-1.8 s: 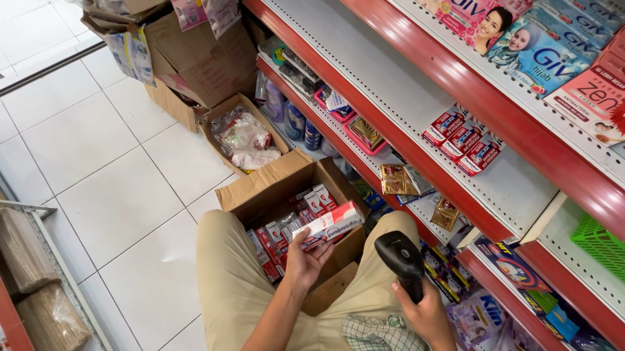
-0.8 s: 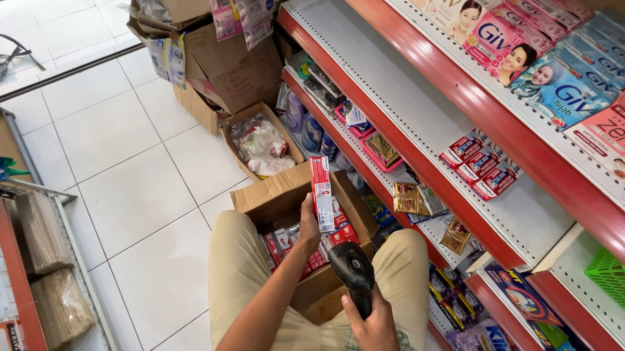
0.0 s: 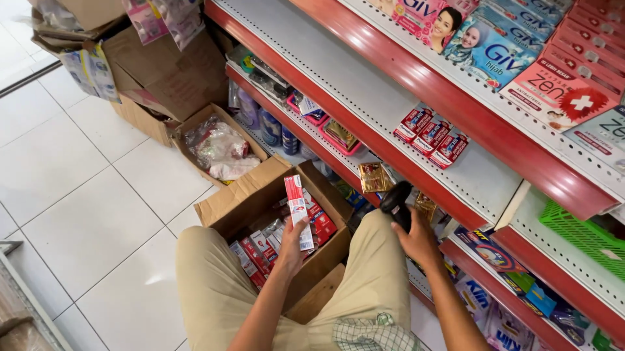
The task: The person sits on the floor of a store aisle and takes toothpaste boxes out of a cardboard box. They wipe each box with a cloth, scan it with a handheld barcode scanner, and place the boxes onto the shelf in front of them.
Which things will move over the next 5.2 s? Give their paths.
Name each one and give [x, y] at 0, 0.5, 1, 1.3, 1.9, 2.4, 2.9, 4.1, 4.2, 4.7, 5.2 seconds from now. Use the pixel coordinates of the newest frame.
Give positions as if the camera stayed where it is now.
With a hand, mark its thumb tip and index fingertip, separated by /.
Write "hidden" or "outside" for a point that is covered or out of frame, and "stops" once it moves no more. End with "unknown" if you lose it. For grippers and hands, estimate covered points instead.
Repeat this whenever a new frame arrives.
red and white Pepsodent toothpaste box: [299, 213] [330, 214] [334, 218] [347, 208] [443, 150] [442, 162] [441, 165] [441, 168] [438, 172] [470, 147] [470, 147]
black handheld barcode scanner: [397, 203] hidden hidden hidden hidden hidden hidden hidden hidden [411, 176] [411, 176]
left hand: [304, 217]/[306, 216] [334, 234]/[335, 221] [320, 227]/[335, 220] [344, 222]/[342, 199] [432, 162]/[434, 143] [406, 167]/[419, 146] [421, 180]/[427, 155] [408, 171]/[424, 151] [408, 173]/[420, 152] [200, 229]/[195, 224] [193, 218]/[189, 223]
right hand: [393, 223]/[408, 203] [411, 182]/[421, 175] [383, 217]/[393, 204] [341, 264]/[349, 219] [440, 180]/[449, 159] [430, 180]/[459, 154] [433, 180]/[459, 156] [436, 181]/[464, 157] [435, 184]/[469, 161] [321, 224]/[321, 219] [290, 244]/[287, 237]

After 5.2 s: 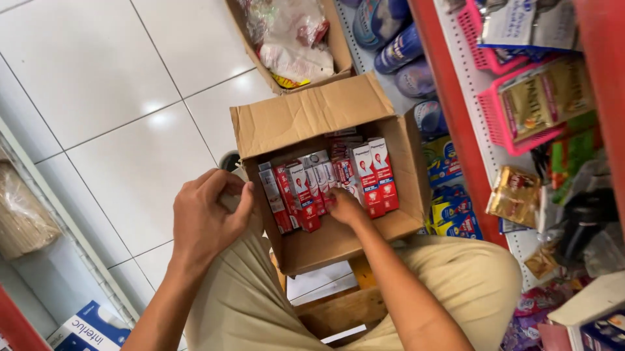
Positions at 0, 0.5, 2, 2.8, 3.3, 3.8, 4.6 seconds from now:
white and red Formula toothpaste box: hidden hidden [344, 185] [297, 127] [314, 135] [346, 229] [375, 316]
white toothpaste tube: hidden hidden hidden hidden hidden [447, 257] [420, 296]
left hand: [249, 187]/[239, 191] [240, 197]/[232, 203] [276, 173]/[260, 165] [309, 104]/[282, 82] [322, 127]/[303, 101] [369, 252]/[346, 218] [402, 311]/[383, 263]
right hand: [329, 205]/[328, 195] [317, 165]/[314, 152] [358, 202]/[355, 191] [283, 153]/[285, 140] [332, 175]/[330, 161] [531, 280]/[519, 252] [425, 295]/[420, 264]

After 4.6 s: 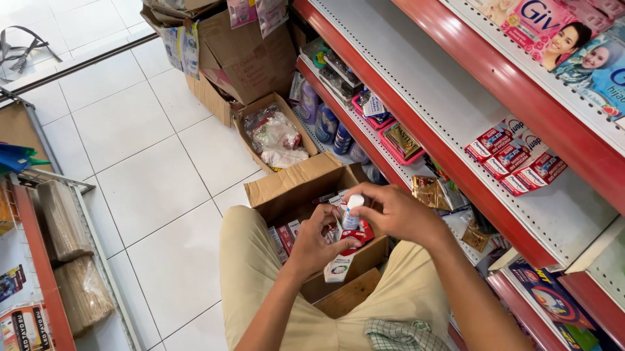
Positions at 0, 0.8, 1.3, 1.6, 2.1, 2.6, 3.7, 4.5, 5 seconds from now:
green checkered cloth: [404, 335] [404, 335] [404, 335] [404, 335] [404, 335] [404, 335] [404, 335] [404, 335] [418, 282]
white and red Formula toothpaste box: [344, 253] [344, 239] [351, 240] [350, 235] [353, 235] [354, 234] [345, 249] [332, 229] [346, 253]
left hand: [359, 246]/[339, 216] [357, 248]/[343, 217] [360, 257]/[356, 234] [353, 251]/[347, 237] [358, 254]/[350, 236] [358, 253]/[358, 230] [362, 247]/[346, 216] [310, 189]/[322, 197] [338, 203]/[351, 209]
right hand: [353, 209]/[348, 196] [365, 245]/[363, 227] [368, 251]/[366, 236] [365, 250]/[365, 236] [368, 250]/[368, 240] [366, 236]/[368, 229] [369, 226]/[366, 222] [381, 330]/[365, 281] [420, 267]/[413, 245]

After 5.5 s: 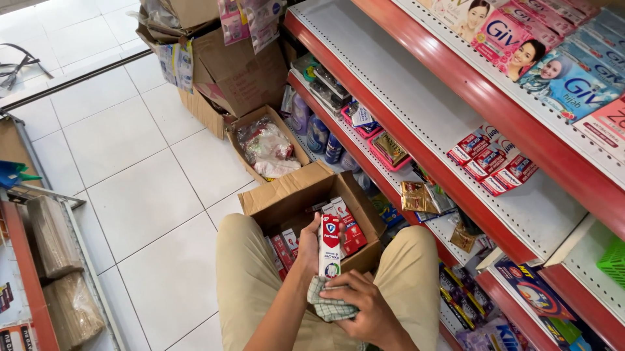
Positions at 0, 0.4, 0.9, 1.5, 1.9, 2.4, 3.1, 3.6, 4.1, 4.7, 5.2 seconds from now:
black handheld barcode scanner: hidden hidden hidden hidden hidden hidden [407, 267] [367, 268] [366, 267] [443, 220] hidden
green checkered cloth: [332, 298] [381, 244] [366, 256] [374, 341] [380, 332] stops
white and red Formula toothpaste box: [330, 250] [357, 267] [354, 273] [347, 244] [351, 220] [349, 195] [335, 196] [333, 198] [333, 199] [346, 209] [379, 223]
left hand: [317, 213]/[336, 218] [347, 223]/[354, 219] [327, 213]/[358, 228] [319, 219]/[336, 217] [323, 211]/[331, 212] [331, 219]/[335, 219] [339, 218]/[342, 205] [335, 220]/[340, 205] [335, 222]/[341, 207] [344, 234]/[346, 219] [377, 257]/[367, 234]
right hand: [329, 315]/[322, 296] [364, 241]/[364, 220] [351, 273]/[351, 259] outside/[369, 342] [439, 231]/[452, 219] [461, 207]/[468, 203] [404, 298]/[400, 291] [367, 296]/[369, 283] [366, 295]/[368, 282] [437, 222]/[462, 206] [446, 208]/[453, 203]

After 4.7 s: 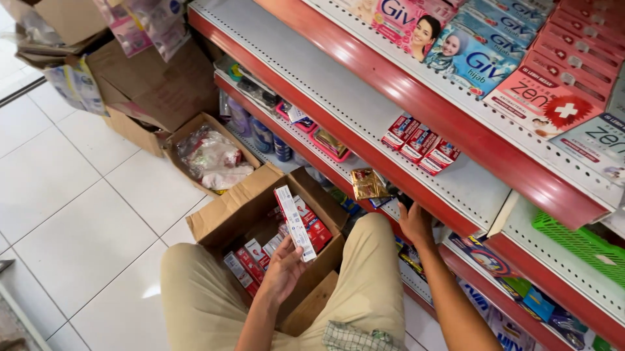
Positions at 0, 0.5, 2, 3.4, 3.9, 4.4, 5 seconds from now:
black handheld barcode scanner: [403, 200] hidden hidden hidden hidden [404, 186] [404, 186]
white and red Formula toothpaste box: [295, 223] [332, 230] [502, 228] [510, 218] [516, 206] hidden hidden
left hand: [302, 247]/[303, 228] [340, 263]/[327, 238] [477, 238]/[487, 205] [467, 251]/[490, 215] [353, 243]/[362, 231] [230, 209]/[229, 208] [244, 222]/[236, 222]
right hand: [397, 204]/[418, 183] [404, 186]/[410, 179] [477, 255]/[500, 230] [505, 225]/[514, 213] [469, 236]/[482, 228] [300, 246]/[299, 239] [278, 252]/[283, 236]

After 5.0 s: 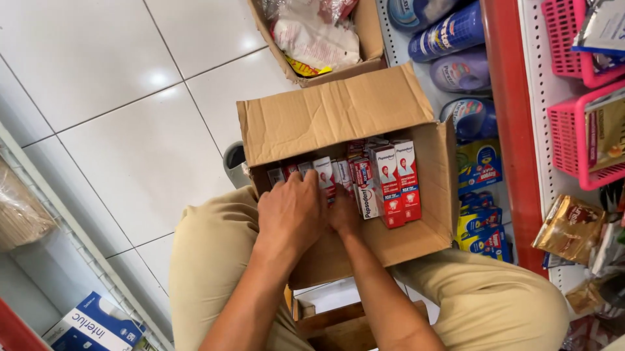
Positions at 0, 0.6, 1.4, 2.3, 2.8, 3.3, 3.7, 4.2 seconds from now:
green checkered cloth: outside outside outside outside outside outside outside [418, 349]
pink and white Pepsodent toothpaste box: hidden hidden hidden hidden hidden [342, 198] [362, 263] [364, 309]
left hand: [326, 197]/[312, 187] [325, 178]/[310, 175] [332, 167]/[316, 162] [342, 172]/[325, 165] [340, 177]/[323, 171] [340, 171]/[325, 165] [372, 236]/[379, 257] [357, 276]/[383, 286]
right hand: [317, 201]/[330, 183] [310, 193]/[323, 183] [293, 196]/[302, 184] [301, 185]/[299, 177] [306, 181]/[309, 172] [339, 210]/[334, 194] [404, 287]/[420, 236] outside/[445, 349]

